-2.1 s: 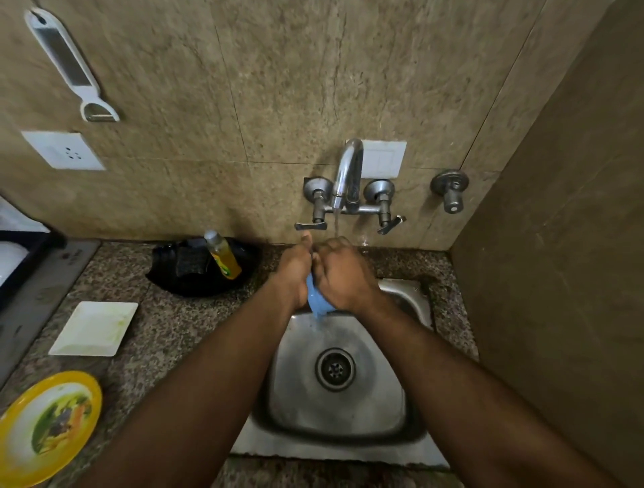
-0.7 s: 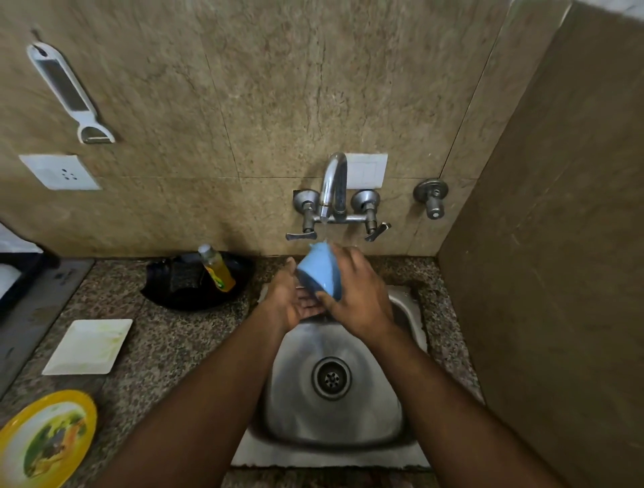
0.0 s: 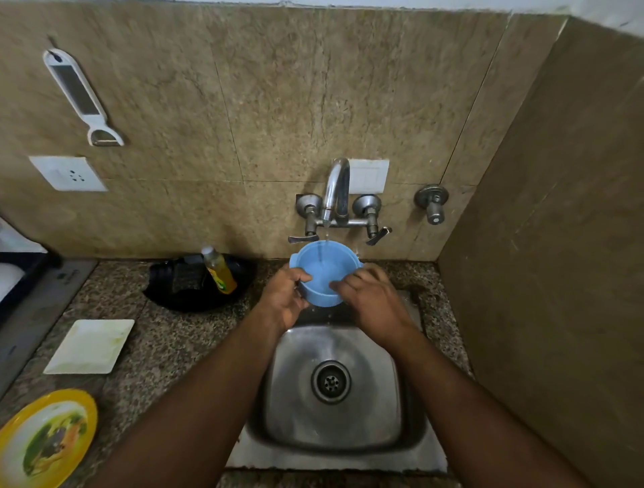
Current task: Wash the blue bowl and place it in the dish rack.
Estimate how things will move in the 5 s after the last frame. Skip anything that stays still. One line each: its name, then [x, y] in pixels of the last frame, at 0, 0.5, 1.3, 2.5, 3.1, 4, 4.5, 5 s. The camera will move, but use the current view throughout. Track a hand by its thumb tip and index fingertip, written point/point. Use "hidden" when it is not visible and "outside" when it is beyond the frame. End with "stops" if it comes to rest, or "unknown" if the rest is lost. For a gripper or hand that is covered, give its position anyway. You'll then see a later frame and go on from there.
blue plastic bowl: [325, 272] [329, 266] [341, 271] [316, 271] [324, 268] [308, 289] [311, 324] [310, 330]
left hand: [310, 281]/[315, 268] [318, 272]/[308, 245] [308, 276]/[315, 289] [287, 286]/[286, 241] [299, 282]/[300, 238] [282, 267]/[290, 285] [297, 301]/[299, 312] [294, 314]/[288, 317]
right hand: [352, 307]/[335, 286] [345, 311]/[330, 294] [353, 301]/[350, 299] [387, 249]/[393, 235] [369, 262]/[380, 216] [324, 311]/[320, 265] [320, 329]/[313, 288] [338, 331]/[333, 321]

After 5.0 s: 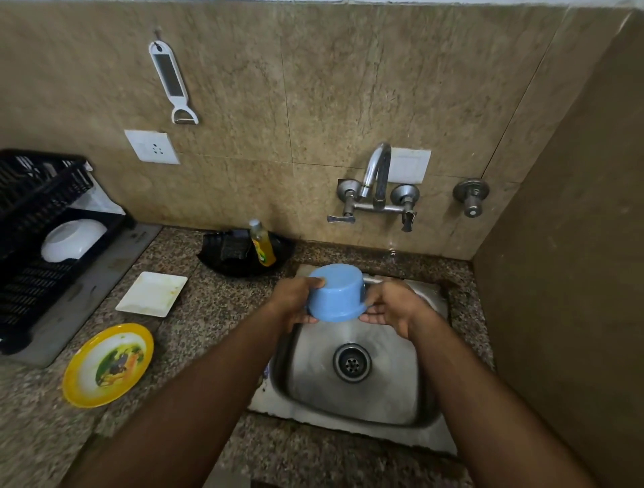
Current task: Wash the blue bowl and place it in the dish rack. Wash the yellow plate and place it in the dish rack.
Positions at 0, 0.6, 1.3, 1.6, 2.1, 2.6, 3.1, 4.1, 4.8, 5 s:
blue plastic bowl: [338, 292] [322, 312] [147, 264] [66, 275] [21, 295] [21, 308] [28, 295] stops
yellow-rimmed picture plate: [110, 364] [110, 364] [110, 364] [110, 364] [110, 364] [110, 364] [110, 364] [206, 332] [330, 283] [337, 282]
left hand: [325, 282]/[320, 286] [307, 299]/[306, 303] [31, 262]/[11, 237] outside outside outside outside [160, 323]/[176, 328] [293, 264]/[305, 275] [301, 264]/[313, 277]
right hand: [363, 302]/[360, 294] [334, 304]/[342, 312] [142, 257]/[160, 272] [57, 260]/[84, 274] outside/[32, 274] [0, 276]/[25, 284] [33, 295]/[35, 299] [237, 320]/[227, 319] [403, 202]/[416, 224] [417, 209]/[406, 231]

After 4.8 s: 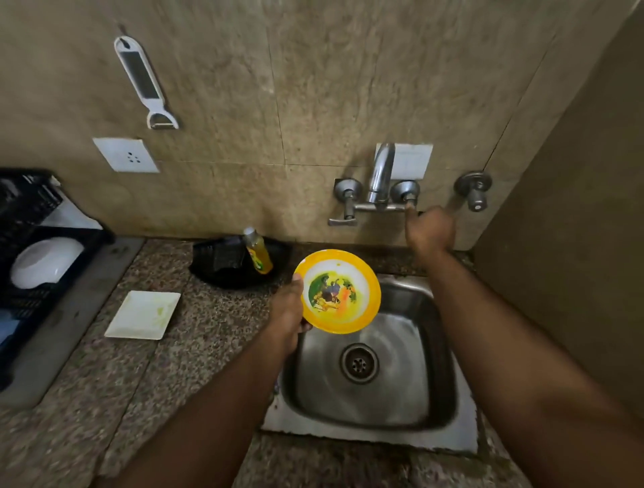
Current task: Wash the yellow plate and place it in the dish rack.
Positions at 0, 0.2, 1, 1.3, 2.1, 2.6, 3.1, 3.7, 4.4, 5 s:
yellow-rimmed picture plate: [337, 291] [343, 289] [334, 283] [333, 276] [342, 301] [347, 287] [342, 283] [328, 268] [345, 287] [342, 281]
left hand: [298, 275]/[311, 285] [307, 275]/[320, 287] [306, 256]/[316, 282] [307, 255]/[320, 277] [335, 245]/[331, 264] [333, 243]/[331, 251] [314, 248]/[319, 266] [294, 247]/[298, 261] [336, 242]/[335, 258] [312, 248]/[320, 263]
right hand: [409, 202]/[421, 222] [422, 207]/[411, 230] [358, 255]/[354, 265] [362, 256]/[357, 261] [349, 252]/[354, 268] [359, 244]/[368, 264] [366, 250]/[364, 258] [365, 266]/[357, 256] [372, 264]/[369, 264] [375, 261]/[370, 267]

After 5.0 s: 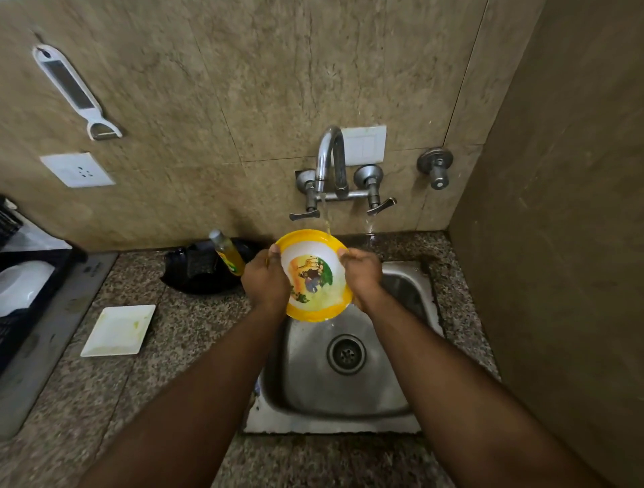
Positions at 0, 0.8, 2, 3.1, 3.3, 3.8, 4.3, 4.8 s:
yellow-rimmed picture plate: [313, 275] [314, 276] [312, 259] [343, 275] [344, 274] [344, 269] [345, 251] [326, 265]
left hand: [270, 245]/[282, 259] [285, 231]/[288, 252] [278, 258]/[279, 252] [344, 281]/[329, 256] [357, 282]/[338, 251] [350, 283]/[338, 260] [326, 279]/[317, 261] [307, 256]/[311, 259]
right hand: [340, 251]/[335, 258] [340, 251]/[334, 260] [352, 240]/[342, 251] [362, 262]/[362, 242] [367, 265]/[372, 243] [368, 266]/[374, 239] [369, 251]/[377, 237] [346, 277]/[365, 262]

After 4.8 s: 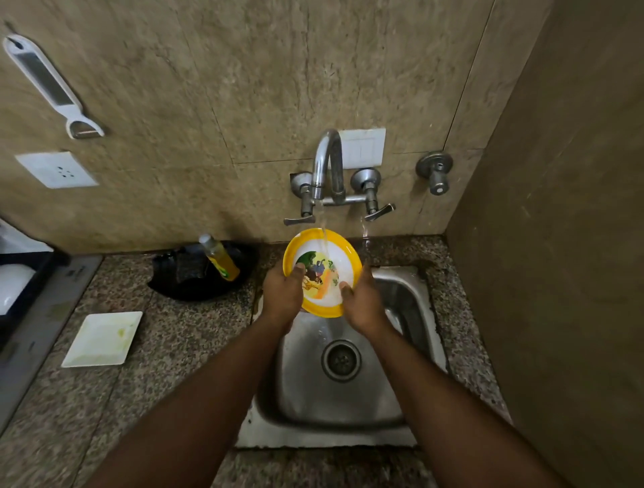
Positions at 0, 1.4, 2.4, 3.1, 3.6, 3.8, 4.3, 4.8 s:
yellow-rimmed picture plate: [322, 273] [334, 283] [344, 279] [328, 290] [339, 269] [353, 266] [332, 261] [319, 287]
left hand: [303, 264]/[306, 267] [298, 272]/[317, 279] [332, 280]/[334, 282] [308, 275]/[309, 279] [307, 276]/[314, 273] [327, 274]/[334, 272] [295, 258]/[296, 251] [276, 267]/[277, 278]
right hand: [342, 285]/[361, 269] [327, 310]/[321, 305] [375, 276]/[374, 251] [353, 302]/[347, 293] [374, 260]/[372, 242] [383, 256]/[380, 234] [361, 286]/[361, 270] [355, 306]/[347, 307]

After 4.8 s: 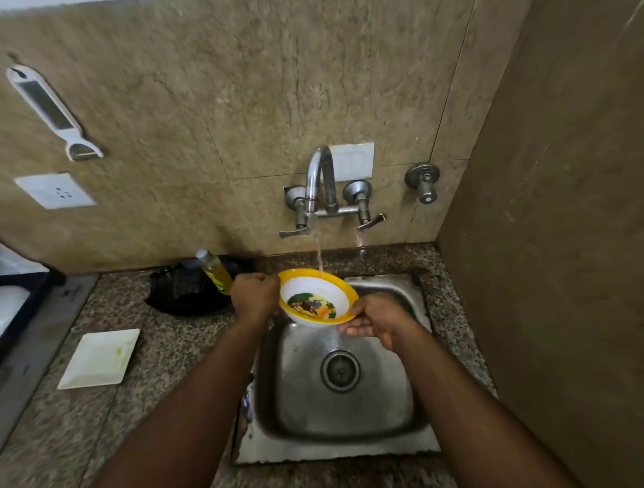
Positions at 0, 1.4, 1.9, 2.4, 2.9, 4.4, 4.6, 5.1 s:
yellow-rimmed picture plate: [316, 297] [319, 293] [325, 282] [312, 293] [307, 301] [313, 297] [323, 299] [311, 303]
left hand: [273, 278]/[274, 289] [288, 287]/[295, 304] [315, 268]/[325, 271] [300, 264]/[315, 266] [297, 256]/[316, 265] [302, 245]/[319, 255] [311, 245]/[330, 253] [302, 245]/[326, 259]
right hand: [352, 314]/[344, 315] [346, 292]/[347, 289] [329, 293]/[331, 268] [312, 267]/[312, 254] [307, 271]/[304, 257] [314, 257]/[306, 256] [323, 244]/[315, 250] [310, 265]/[303, 258]

